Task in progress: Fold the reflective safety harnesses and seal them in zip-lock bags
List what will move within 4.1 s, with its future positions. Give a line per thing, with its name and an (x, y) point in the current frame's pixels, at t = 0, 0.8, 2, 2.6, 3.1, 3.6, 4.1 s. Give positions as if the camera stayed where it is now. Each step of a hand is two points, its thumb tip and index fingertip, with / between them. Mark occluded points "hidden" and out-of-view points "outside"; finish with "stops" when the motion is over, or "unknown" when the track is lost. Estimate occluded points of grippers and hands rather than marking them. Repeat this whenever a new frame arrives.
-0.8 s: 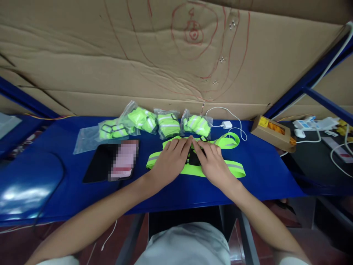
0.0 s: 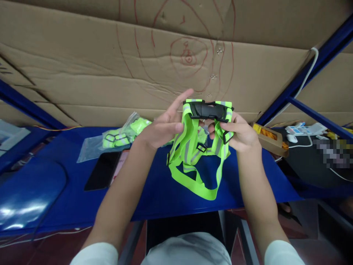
neon green reflective harness: (200, 140) (196, 123) (197, 136) (192, 134) (194, 136) (195, 130) (194, 138)
left hand: (195, 131)/(201, 101) (194, 114)/(202, 121) (203, 132)/(210, 128) (201, 129)/(201, 123) (194, 118)/(200, 119) (199, 135)/(198, 119) (180, 116)/(196, 118)
right hand: (218, 125)/(209, 118) (213, 100)/(203, 109) (208, 122)/(194, 123) (197, 126)/(194, 119) (200, 122)/(188, 117) (196, 128)/(192, 115) (200, 127)/(188, 125)

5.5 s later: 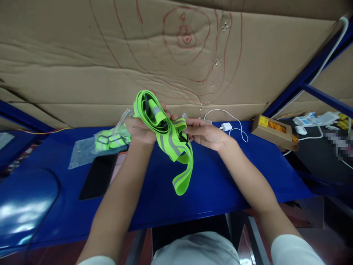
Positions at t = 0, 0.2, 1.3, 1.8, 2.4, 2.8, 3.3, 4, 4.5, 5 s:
neon green reflective harness: (164, 129) (162, 123) (176, 121) (195, 124) (204, 126) (202, 129) (202, 124) (197, 118) (197, 121) (194, 120)
left hand: (147, 111)/(154, 99) (146, 111)/(145, 91) (178, 120)/(174, 100) (195, 124)/(194, 111) (206, 129)/(207, 119) (209, 132)/(205, 121) (196, 121)/(192, 104) (200, 130)/(203, 106) (201, 135)/(196, 103) (198, 121)/(193, 111)
right hand: (181, 134)/(178, 129) (180, 127)/(178, 123) (199, 129)/(198, 135) (190, 114)/(197, 102) (197, 114)/(200, 95) (195, 124)/(194, 112) (205, 120)/(200, 107) (194, 123)/(189, 120) (199, 101)/(191, 107) unknown

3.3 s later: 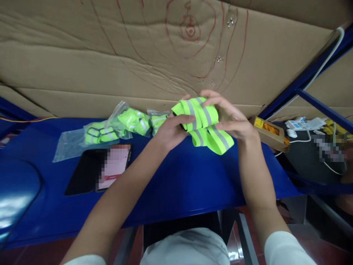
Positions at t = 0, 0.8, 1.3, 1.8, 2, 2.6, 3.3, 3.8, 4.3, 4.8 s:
neon green reflective harness: (202, 121) (196, 115) (196, 118) (193, 117) (196, 123) (186, 155) (195, 145) (208, 135) (203, 141) (196, 149)
clear zip-lock bag: (71, 145) (71, 145) (71, 145) (71, 145) (71, 145) (71, 145) (58, 122) (169, 159) (168, 151) (164, 157)
left hand: (196, 118)/(193, 100) (199, 127)/(204, 103) (199, 133)/(197, 100) (197, 118)/(192, 108) (200, 134)/(194, 113) (178, 158)/(171, 130) (42, 119)/(30, 122) (198, 191)/(207, 171) (187, 164)/(182, 134) (191, 165)/(185, 137)
right hand: (206, 118)/(200, 103) (193, 120)/(188, 116) (199, 98)/(191, 104) unknown

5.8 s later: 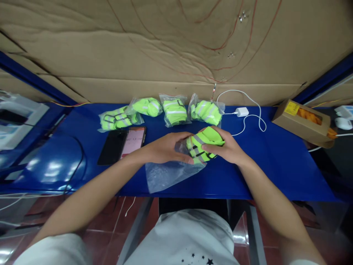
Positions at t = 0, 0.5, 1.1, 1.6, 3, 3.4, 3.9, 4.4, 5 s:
neon green reflective harness: (203, 144) (195, 141) (179, 168) (177, 165) (179, 156) (180, 159) (181, 163) (184, 165) (184, 167)
clear zip-lock bag: (174, 169) (181, 158) (180, 164) (176, 163) (178, 152) (179, 154) (181, 159) (182, 162) (183, 164)
left hand: (196, 164)/(199, 142) (200, 152)/(198, 128) (204, 148)/(205, 128) (184, 137)/(189, 138) (179, 135)/(183, 136) (181, 138)/(187, 138) (183, 142)/(190, 141) (183, 142)/(192, 141) (184, 142)/(191, 144)
right hand: (201, 149)/(201, 137) (199, 142)/(200, 130) (199, 152)/(186, 144) (195, 145)/(196, 150) (200, 138)/(204, 141) (200, 141)/(204, 143) (201, 146)/(202, 146) (199, 147)/(201, 148) (197, 148)/(200, 149)

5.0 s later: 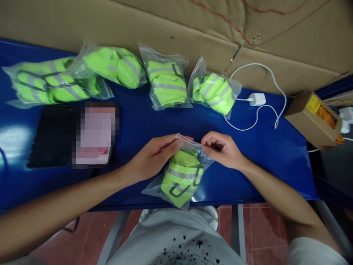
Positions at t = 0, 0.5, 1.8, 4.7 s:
neon green reflective harness: (182, 177) (183, 181) (181, 193) outside
clear zip-lock bag: (181, 173) (181, 177) (179, 190) outside
left hand: (185, 142)/(192, 142) (187, 150)/(196, 147) (189, 160)/(190, 161) (53, 27)/outside
right hand: (200, 149)/(204, 150) (200, 154)/(202, 155) (192, 163)/(190, 162) (206, 136)/(200, 137)

